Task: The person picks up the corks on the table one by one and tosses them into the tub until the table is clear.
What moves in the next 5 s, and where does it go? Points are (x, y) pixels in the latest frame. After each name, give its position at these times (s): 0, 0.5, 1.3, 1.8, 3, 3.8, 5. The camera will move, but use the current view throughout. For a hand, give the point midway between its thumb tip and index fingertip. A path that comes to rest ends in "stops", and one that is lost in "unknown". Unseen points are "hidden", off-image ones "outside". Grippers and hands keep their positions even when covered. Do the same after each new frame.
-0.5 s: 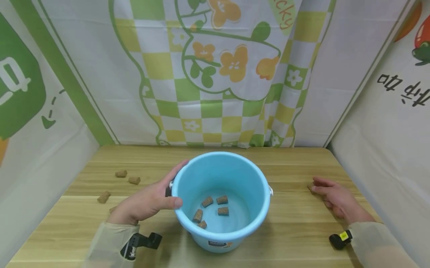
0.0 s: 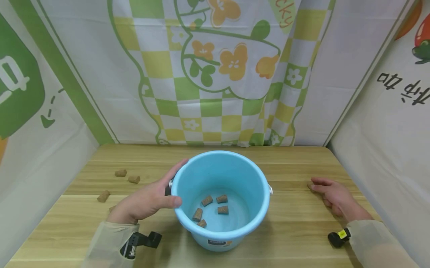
brown cork: (311, 185) (311, 186) (313, 187) (316, 187) (302, 153) (273, 152) (251, 171)
right hand: (303, 180) (302, 180) (305, 180) (306, 179) (295, 147) (266, 151) (244, 170)

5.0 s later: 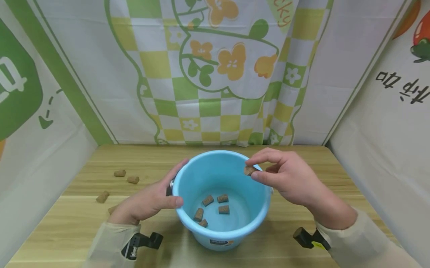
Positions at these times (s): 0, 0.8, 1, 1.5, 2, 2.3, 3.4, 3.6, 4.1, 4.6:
brown cork: (250, 170) (211, 224) hidden hidden hidden hidden hidden hidden hidden hidden
right hand: (243, 170) (242, 173) (245, 173) (255, 163) (257, 166) (252, 174) (249, 183) stops

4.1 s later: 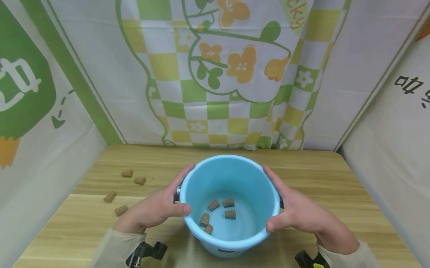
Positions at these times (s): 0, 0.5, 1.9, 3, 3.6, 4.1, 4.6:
left hand: (189, 182) (189, 182) (163, 183) (97, 174) (102, 196) (110, 204) (116, 204)

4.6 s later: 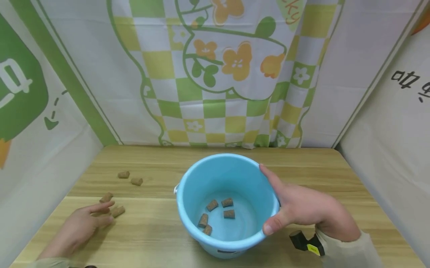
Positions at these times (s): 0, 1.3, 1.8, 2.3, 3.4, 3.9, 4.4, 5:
brown cork: (118, 211) (126, 212) (138, 199) (144, 189) (181, 177) (190, 175) (193, 173) (213, 222)
left hand: (112, 206) (125, 207) (136, 196) (142, 188) (179, 178) (187, 175) (190, 173) (180, 158)

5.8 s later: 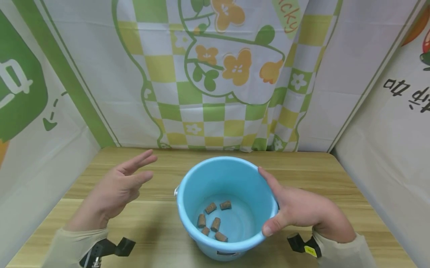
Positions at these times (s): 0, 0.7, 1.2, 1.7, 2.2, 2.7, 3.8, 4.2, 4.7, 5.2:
brown cork: (103, 201) (103, 201) (103, 201) (103, 201) (105, 199) (107, 200) (115, 201) (123, 197) (135, 188) (149, 179)
left hand: (151, 161) (92, 172) (88, 191) (92, 196) (103, 196) (107, 197) (115, 196) (121, 191) (131, 183) (142, 176)

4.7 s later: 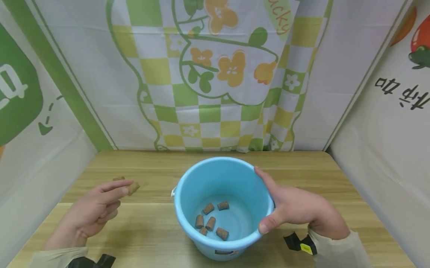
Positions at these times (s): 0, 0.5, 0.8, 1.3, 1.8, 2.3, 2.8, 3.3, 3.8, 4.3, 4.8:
brown cork: (132, 189) (146, 180) (161, 177) (178, 178) (184, 178) (190, 177) (209, 214) stops
left hand: (128, 185) (139, 177) (155, 174) (173, 176) (181, 175) (185, 173) (181, 167) (161, 163) (129, 157) (118, 162) (118, 173)

